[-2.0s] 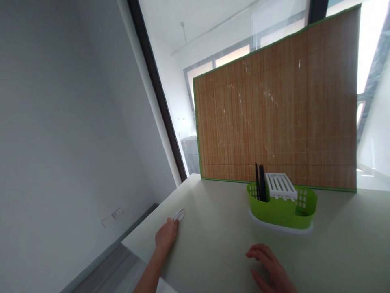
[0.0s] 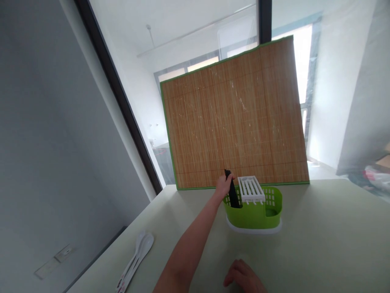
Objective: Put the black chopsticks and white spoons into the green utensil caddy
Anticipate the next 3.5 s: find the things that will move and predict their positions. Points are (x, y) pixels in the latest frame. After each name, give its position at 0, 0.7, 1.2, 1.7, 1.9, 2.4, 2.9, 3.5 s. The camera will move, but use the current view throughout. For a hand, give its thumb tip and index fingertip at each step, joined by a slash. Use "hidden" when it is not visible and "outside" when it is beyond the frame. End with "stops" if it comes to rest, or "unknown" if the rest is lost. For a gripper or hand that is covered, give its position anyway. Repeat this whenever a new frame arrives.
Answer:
bunch of black chopsticks: (232, 192) (223, 180) (246, 254) (242, 253) (193, 217) (119, 254) (120, 257) (121, 253)
left hand: (231, 174)/(234, 180) (221, 163)/(226, 170) (245, 236)/(255, 248) (245, 259)/(257, 269) (197, 223)/(201, 228) (129, 245)/(122, 257) (128, 249)/(121, 259) (127, 243)/(119, 249)
right hand: outside/(226, 287) (244, 270)/(241, 251) (240, 277)/(243, 292) (236, 290)/(231, 275) outside/(228, 270) outside/(228, 282) outside/(227, 286) outside/(228, 289)

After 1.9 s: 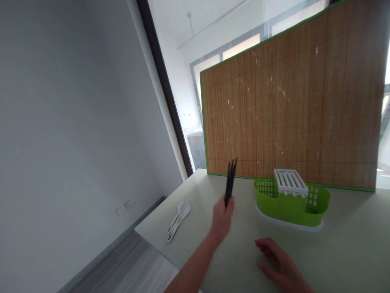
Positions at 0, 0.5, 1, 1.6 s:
bunch of black chopsticks: (229, 194) (168, 210) stops
left hand: (231, 200)/(233, 205) (174, 206)/(169, 213) (173, 209)/(167, 214) (172, 204)/(167, 207)
right hand: (262, 265)/(256, 246) (261, 266)/(255, 254) (261, 268)/(255, 256) (261, 269)/(255, 258)

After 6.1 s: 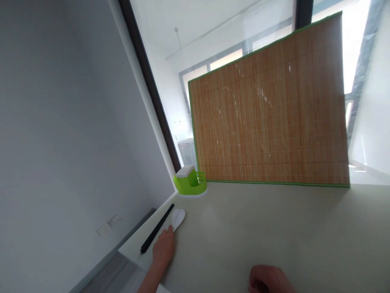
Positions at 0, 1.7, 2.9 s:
bunch of white spoons: (172, 228) (307, 273) (304, 273)
left hand: (167, 237)/(171, 228) outside/(294, 254) unknown
right hand: (254, 291)/outside (290, 240)/(290, 238) (290, 235)/(287, 229)

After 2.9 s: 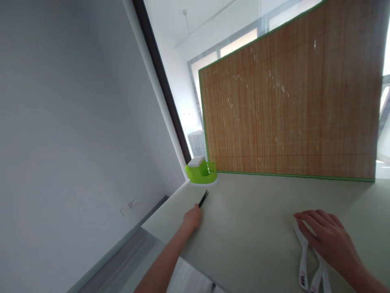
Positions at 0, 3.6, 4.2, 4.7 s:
bunch of black chopsticks: hidden (283, 247) (289, 248) (294, 251)
right hand: (301, 222)/(297, 217) (318, 218)/(323, 228) (301, 223)/(309, 235) (292, 228)/(298, 239)

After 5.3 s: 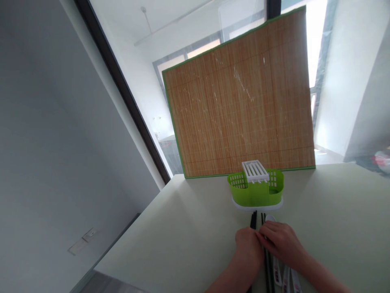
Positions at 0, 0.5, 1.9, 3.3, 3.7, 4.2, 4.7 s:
pair of black chopsticks: (251, 248) (251, 250) (250, 222) (240, 171) stops
left hand: (257, 239)/(258, 245) (251, 238)/(255, 242) (253, 223)/(255, 220) (241, 167)/(238, 167) (241, 172)/(239, 171) (237, 169)/(236, 166) (257, 244)/(253, 240)
right hand: (258, 234)/(264, 241) (259, 232)/(265, 239) (251, 236)/(251, 240) (256, 233)/(252, 232) (256, 232)/(254, 234) (257, 229)/(255, 230) (264, 219)/(261, 221)

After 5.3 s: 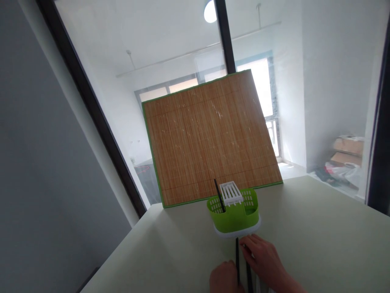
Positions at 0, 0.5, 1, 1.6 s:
pair of black chopsticks: (238, 269) (220, 258) (228, 238) (231, 249)
left hand: (233, 284)/(232, 272) (211, 272)/(214, 267) (231, 248)/(235, 245) (231, 240)/(232, 238)
right hand: (245, 246)/(242, 250) (243, 254)/(239, 256) (234, 268)/(234, 271) (234, 275)/(233, 276)

